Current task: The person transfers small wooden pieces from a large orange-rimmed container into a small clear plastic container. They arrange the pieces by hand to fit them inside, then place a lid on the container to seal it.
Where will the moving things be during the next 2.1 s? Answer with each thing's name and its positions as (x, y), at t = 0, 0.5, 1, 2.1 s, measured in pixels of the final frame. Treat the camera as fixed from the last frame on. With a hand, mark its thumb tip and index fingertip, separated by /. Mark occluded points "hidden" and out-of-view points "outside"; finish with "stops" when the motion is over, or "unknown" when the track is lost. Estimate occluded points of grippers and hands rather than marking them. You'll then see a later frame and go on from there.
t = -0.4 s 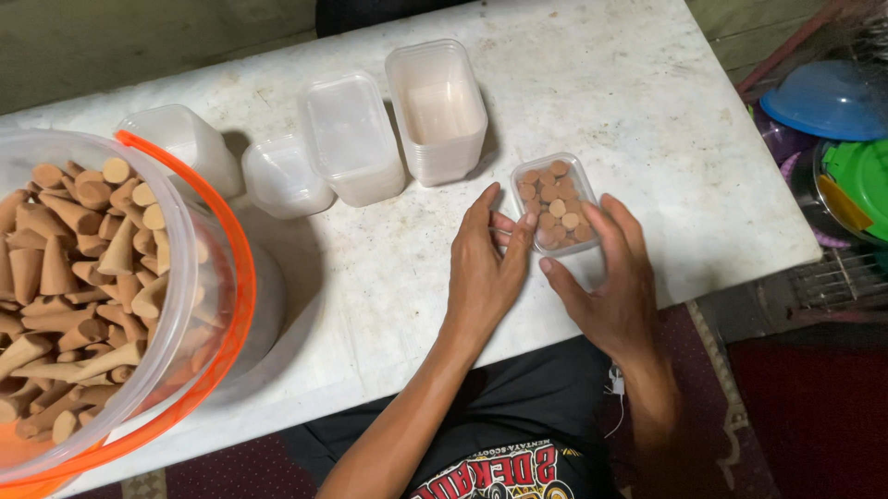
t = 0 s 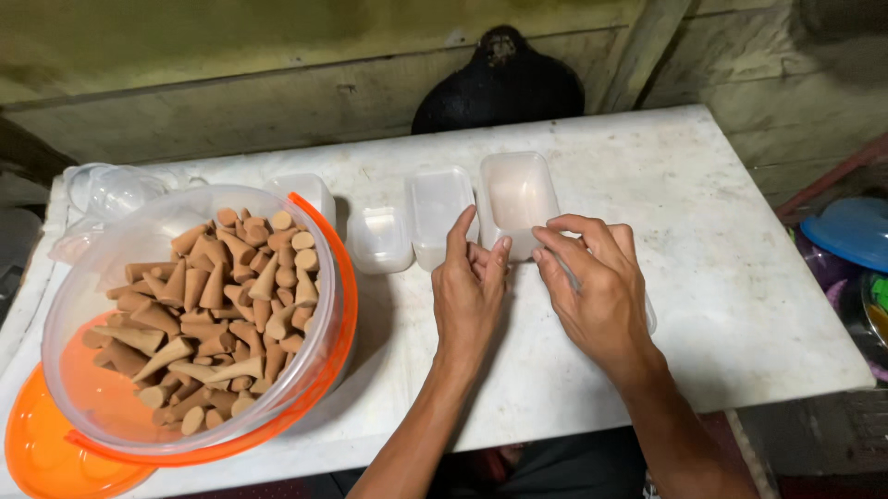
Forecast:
empty clear plastic container: (519, 194) (519, 189) (502, 270) (484, 339)
left hand: (505, 243)/(472, 211) (504, 240)/(483, 210) (457, 291)/(439, 243) (432, 323)/(439, 302)
right hand: (539, 252)/(533, 235) (531, 219)/(521, 221) (509, 329)/(499, 327) (498, 403)/(497, 391)

